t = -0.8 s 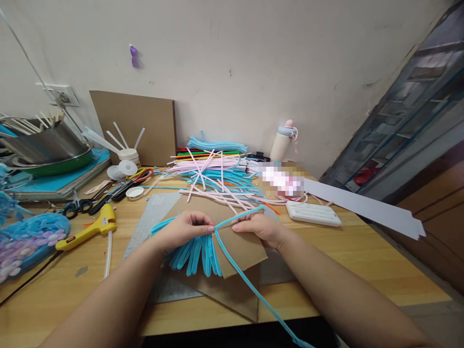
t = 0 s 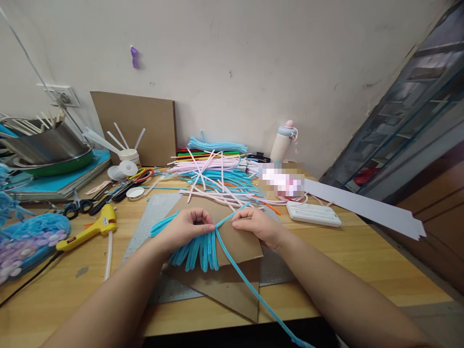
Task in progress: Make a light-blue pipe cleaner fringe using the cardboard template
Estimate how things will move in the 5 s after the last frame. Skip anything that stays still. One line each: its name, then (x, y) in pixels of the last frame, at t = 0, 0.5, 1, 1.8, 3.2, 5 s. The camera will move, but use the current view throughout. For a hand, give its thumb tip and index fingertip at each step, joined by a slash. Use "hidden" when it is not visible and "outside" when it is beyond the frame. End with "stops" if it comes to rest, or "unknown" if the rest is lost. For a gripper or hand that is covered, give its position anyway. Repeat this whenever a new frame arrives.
light-blue pipe cleaner fringe: (191, 247) (193, 249) (192, 247) (192, 249) (188, 248) (191, 274)
small cardboard template: (238, 244) (238, 234) (238, 236) (240, 237) (231, 234) (242, 276)
left hand: (216, 227)/(212, 226) (215, 227)/(216, 229) (215, 229)/(214, 227) (215, 229)/(215, 231) (213, 225)/(205, 230) (213, 250)/(209, 250)
right hand: (233, 224)/(233, 226) (237, 210)/(234, 217) (237, 213)/(233, 218) (235, 217)/(231, 223) (239, 209)/(244, 211) (226, 217)/(239, 224)

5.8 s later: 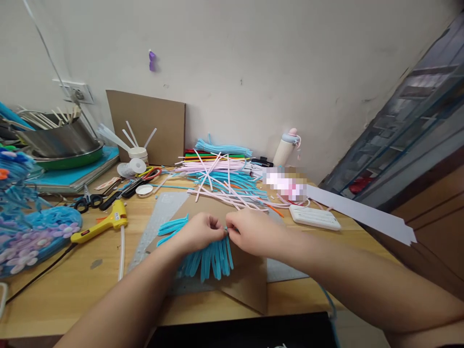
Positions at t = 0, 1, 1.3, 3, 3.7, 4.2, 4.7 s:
light-blue pipe cleaner fringe: (201, 257) (201, 234) (206, 267) (204, 238) (206, 279) (205, 278) (202, 269)
small cardboard template: (245, 259) (235, 208) (257, 270) (239, 215) (256, 293) (252, 289) (245, 278)
left hand: (224, 234)/(219, 238) (215, 205)/(207, 210) (229, 244)/(223, 244) (217, 209)/(212, 214) (230, 256)/(224, 257) (227, 257)/(223, 257) (224, 249)/(219, 250)

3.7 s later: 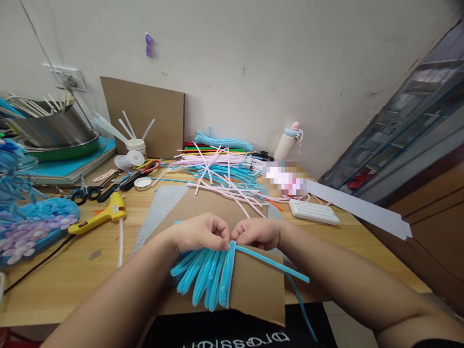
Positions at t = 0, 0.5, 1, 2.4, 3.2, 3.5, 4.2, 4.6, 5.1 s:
light-blue pipe cleaner fringe: (205, 271) (204, 270) (201, 261) (205, 231) (209, 264) (207, 267) (204, 258) (203, 240) (206, 228)
small cardboard template: (256, 284) (252, 280) (245, 269) (241, 207) (262, 271) (253, 274) (245, 257) (240, 210) (238, 200)
left hand: (230, 248)/(224, 249) (227, 250)/(223, 250) (223, 241)/(218, 243) (217, 201)/(209, 206) (229, 240)/(223, 239) (229, 248)/(227, 250) (224, 235)/(220, 237) (222, 212)/(215, 217) (216, 199)/(210, 204)
right hand: (235, 247)/(243, 251) (236, 246)/(239, 245) (237, 238)/(237, 239) (240, 232)/(239, 238) (240, 273)/(241, 272) (243, 244)/(245, 244) (242, 233)/(237, 232) (238, 219)/(237, 223) (240, 222)/(241, 227)

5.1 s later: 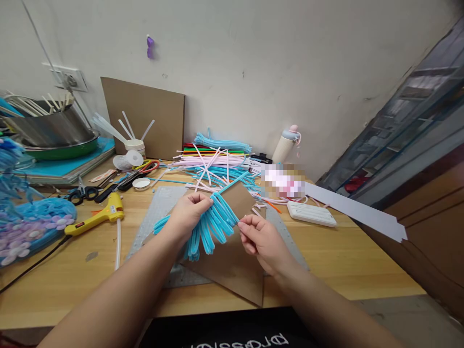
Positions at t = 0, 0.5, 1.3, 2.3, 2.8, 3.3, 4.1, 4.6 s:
light-blue pipe cleaner fringe: (204, 229) (200, 224) (201, 226) (202, 227) (196, 228) (178, 224) (178, 228) (182, 224)
small cardboard template: (237, 201) (231, 198) (237, 203) (237, 201) (239, 201) (236, 202) (240, 209) (242, 209)
left hand: (215, 200)/(209, 206) (210, 199)/(205, 204) (215, 209)/(214, 204) (216, 200)/(212, 195) unknown

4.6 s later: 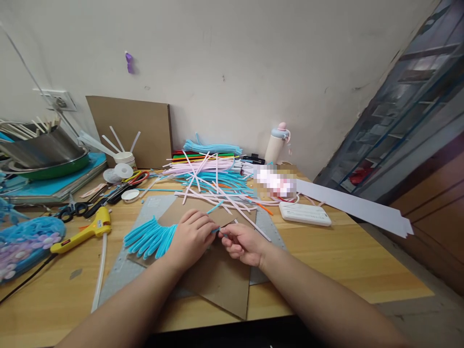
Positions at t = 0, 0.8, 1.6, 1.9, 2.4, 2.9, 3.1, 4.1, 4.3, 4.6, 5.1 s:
light-blue pipe cleaner fringe: (158, 239) (139, 239) (134, 240) (134, 242) (138, 243) (138, 243) (138, 243) (141, 242) stops
small cardboard template: (222, 217) (201, 206) (208, 226) stops
single light-blue pipe cleaner: hidden hidden (270, 172) (204, 203) (203, 209) (204, 211) (205, 210) (219, 240) (217, 242) (220, 244) (225, 249)
left hand: (216, 230)/(220, 229) (197, 215)/(202, 217) (190, 211)/(193, 210) (191, 212)/(194, 211) (197, 215)/(198, 215) (197, 217)/(198, 215) (197, 216)/(198, 215) (199, 216)/(203, 217) (198, 215)/(203, 219) (199, 215)/(203, 218) (200, 217)/(207, 206)
right hand: (221, 232)/(221, 236) (242, 189)/(241, 188) (268, 167)/(253, 163) (203, 208)/(200, 204) (202, 212)/(202, 209) (203, 214)/(202, 211) (202, 214)/(203, 212) (206, 210)/(207, 215) (201, 212)/(205, 213) (201, 213)/(206, 214) (206, 215)/(207, 219)

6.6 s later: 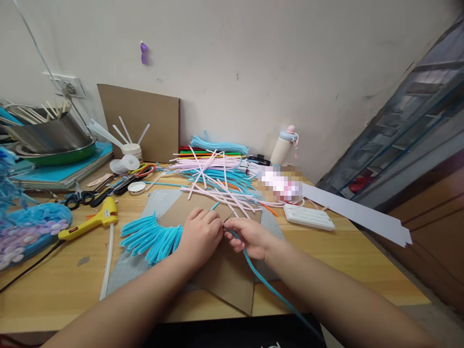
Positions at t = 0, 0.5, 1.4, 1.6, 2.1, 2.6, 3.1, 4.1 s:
single light-blue pipe cleaner: (267, 284) (263, 298) (261, 301) (250, 306) (279, 249) (266, 300) (251, 309) (227, 249)
left hand: (222, 226)/(220, 231) (220, 238)/(219, 241) (222, 243)/(220, 246) (222, 242)/(220, 246) (222, 242)/(219, 250) stops
right hand: (225, 227)/(227, 231) (226, 240)/(229, 243) (224, 242)/(225, 246) (223, 241)/(228, 245) (223, 248)/(227, 254) (225, 247)/(227, 247) (222, 241)/(227, 248) (227, 253)/(234, 259)

